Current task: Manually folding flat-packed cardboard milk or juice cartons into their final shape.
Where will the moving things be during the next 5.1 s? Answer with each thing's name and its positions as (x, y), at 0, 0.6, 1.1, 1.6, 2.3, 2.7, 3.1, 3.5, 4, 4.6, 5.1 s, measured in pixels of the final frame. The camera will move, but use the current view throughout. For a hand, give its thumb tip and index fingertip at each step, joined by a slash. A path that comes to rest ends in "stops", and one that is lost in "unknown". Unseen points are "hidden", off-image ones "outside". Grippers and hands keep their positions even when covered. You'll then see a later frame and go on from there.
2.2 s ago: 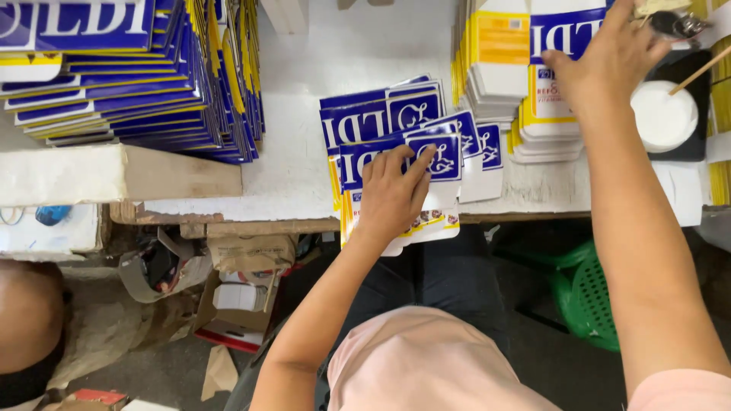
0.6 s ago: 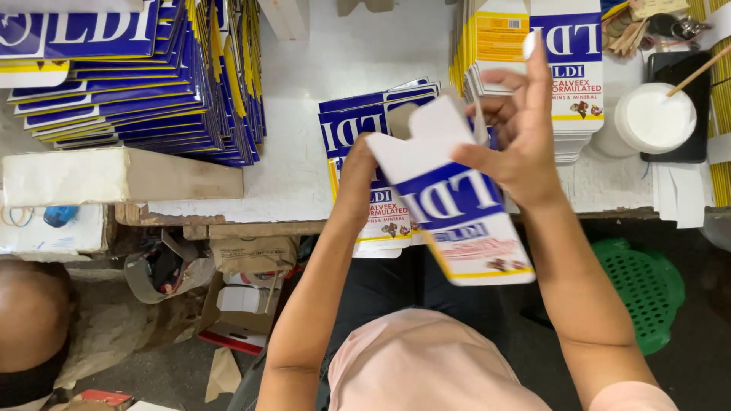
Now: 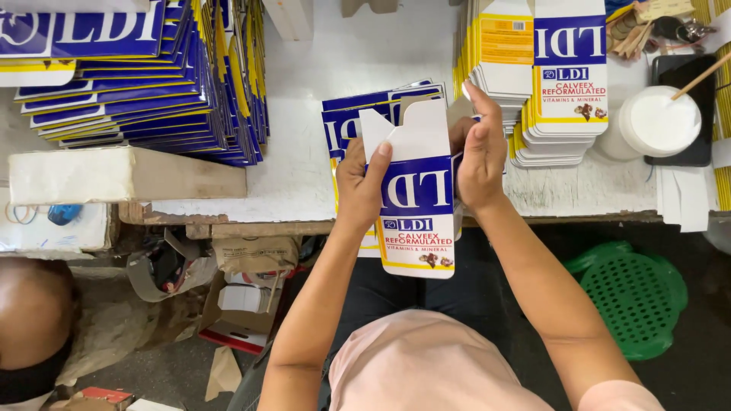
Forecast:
blue, white and yellow LDI carton: (416, 188) (409, 172) (411, 170) (407, 171) (404, 171) (419, 197) (405, 197) (413, 197) (416, 192) (385, 220) (385, 220)
blue, white and yellow LDI carton: (539, 57) (539, 57) (539, 57) (539, 57) (539, 57) (539, 57) (539, 57) (539, 57) (539, 57) (504, 164) (451, 186)
left hand: (389, 148)/(398, 144) (421, 185)/(372, 129) (422, 184)/(365, 131) (421, 184)/(369, 138) (411, 178)/(361, 146) (388, 167)/(390, 166) (365, 153)/(328, 124) (414, 185)/(419, 168) (402, 183)/(428, 157) (410, 173)/(401, 140) (434, 186)/(398, 128)
right hand: (479, 130)/(466, 89) (457, 141)/(502, 73) (464, 149)/(506, 83) (494, 123)/(478, 94) (440, 151)/(445, 104) (473, 146)/(505, 100) (446, 155)/(484, 112) (442, 149)/(495, 111) (560, 50)/outside (559, 152)/(664, 99) (496, 187)/(472, 111)

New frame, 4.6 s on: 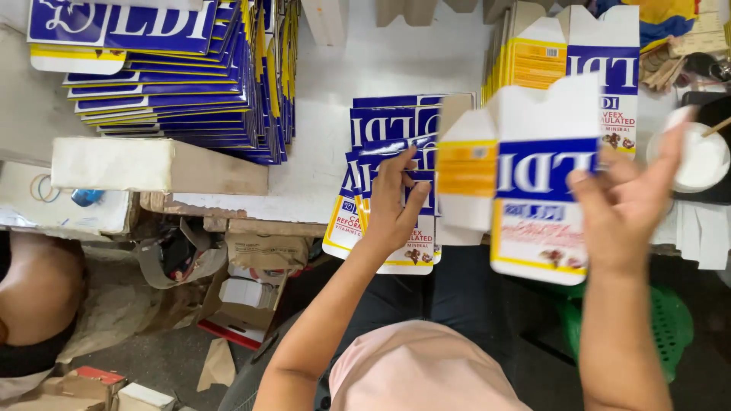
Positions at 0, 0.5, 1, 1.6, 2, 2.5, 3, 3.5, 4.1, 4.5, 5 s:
blue, white and yellow LDI carton: (520, 180) (467, 199) (431, 204) (424, 199) (431, 193) (425, 191) (428, 188) (427, 192) (426, 195) (439, 214) (428, 208)
left hand: (426, 184)/(419, 152) (450, 199)/(416, 140) (405, 180)/(388, 143) (405, 192)/(387, 150) (437, 206)/(383, 156) (429, 202)/(382, 153) (430, 201)/(383, 157) (428, 203)/(383, 158) (429, 204)/(384, 161) (420, 197)/(392, 175) (395, 171)/(384, 168)
right hand: (576, 172)/(682, 127) (515, 204)/(492, 128) (440, 188)/(526, 117) (434, 173)/(467, 145) (515, 177)/(551, 126) (655, 190)/(681, 173) (664, 178)/(687, 162) (498, 165)/(495, 135) (421, 179)/(402, 155) (498, 175)/(536, 139) (467, 164)/(483, 131)

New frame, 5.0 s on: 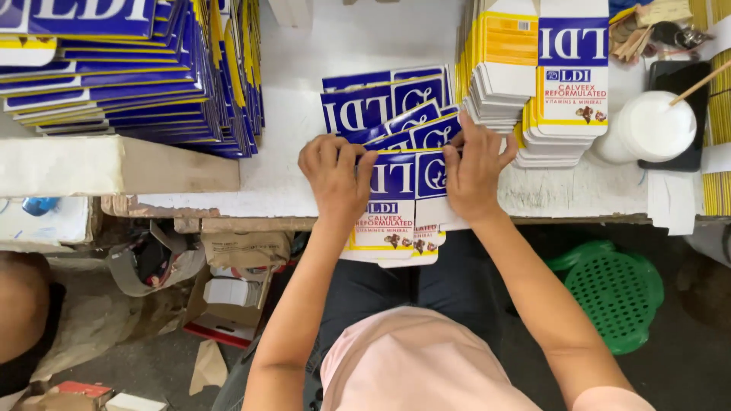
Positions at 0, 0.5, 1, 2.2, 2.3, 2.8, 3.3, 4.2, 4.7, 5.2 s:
blue, white and yellow LDI carton: (541, 59) (541, 59) (554, 93) (409, 188) (414, 178) (416, 180) (416, 179) (428, 199) (426, 196) (423, 206)
left hand: (374, 156)/(362, 154) (428, 181)/(436, 158) (420, 175)/(417, 146) (396, 169)/(388, 142) (391, 168)/(371, 133) (417, 190)/(374, 143) (416, 190)/(371, 146) (401, 167)/(400, 147) (395, 168)/(392, 153) (397, 174)/(400, 172)
right hand: (448, 148)/(464, 114) (545, 68)/(609, 18) (631, 95)/(649, 69) (444, 140)/(465, 117) (449, 135)/(469, 111) (481, 150)/(494, 95) (450, 155)/(438, 128) (494, 157)/(524, 114) (485, 153)/(519, 110) (479, 156)/(510, 115)

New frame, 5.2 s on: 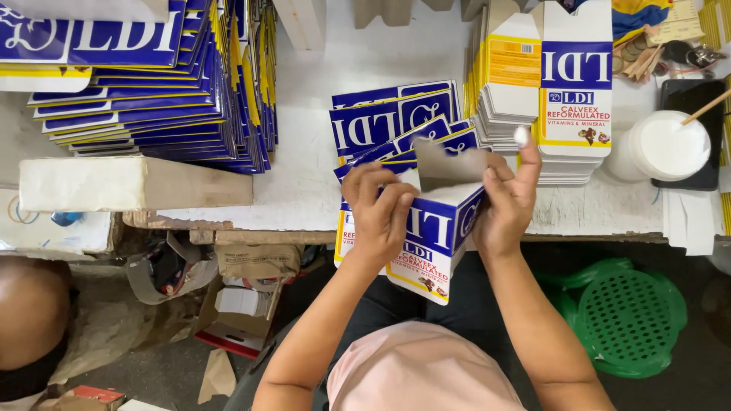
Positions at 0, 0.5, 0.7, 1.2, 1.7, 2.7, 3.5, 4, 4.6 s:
blue, white and yellow LDI carton: (434, 223) (412, 209) (411, 206) (405, 205) (399, 215) hidden hidden hidden hidden
blue, white and yellow LDI carton: (545, 80) (545, 80) (545, 80) (545, 80) (503, 184) (424, 219) (420, 198) (422, 198) (433, 217)
left hand: (408, 191)/(411, 189) (387, 165)/(343, 129) (416, 195)/(421, 174) (418, 199)/(447, 169) (416, 189)/(402, 156) (395, 191)/(394, 174) (424, 208)/(373, 161) (422, 205)/(371, 164) (399, 193)/(382, 179)
right hand: (489, 173)/(520, 133) (431, 166)/(462, 131) (441, 166)/(472, 129) (558, 63)/(644, 13) (556, 171)/(653, 107) (468, 179)/(473, 140) (496, 168)/(490, 127) (441, 183)/(418, 153) (508, 172)/(534, 134)

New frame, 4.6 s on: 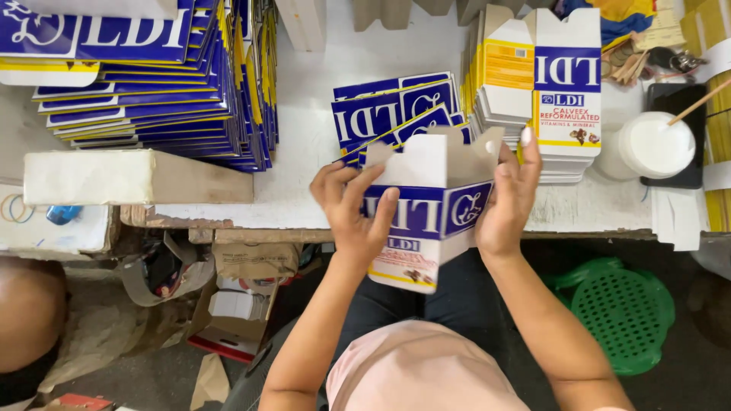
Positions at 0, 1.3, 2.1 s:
blue, white and yellow LDI carton: (432, 211) (410, 211) (412, 217)
blue, white and yellow LDI carton: (539, 82) (540, 81) (519, 176)
left hand: (398, 188)/(381, 174) (431, 199)/(428, 165) (412, 189)/(398, 149)
right hand: (503, 168)/(528, 130) (609, 77)/(659, 41) (571, 166)/(663, 83)

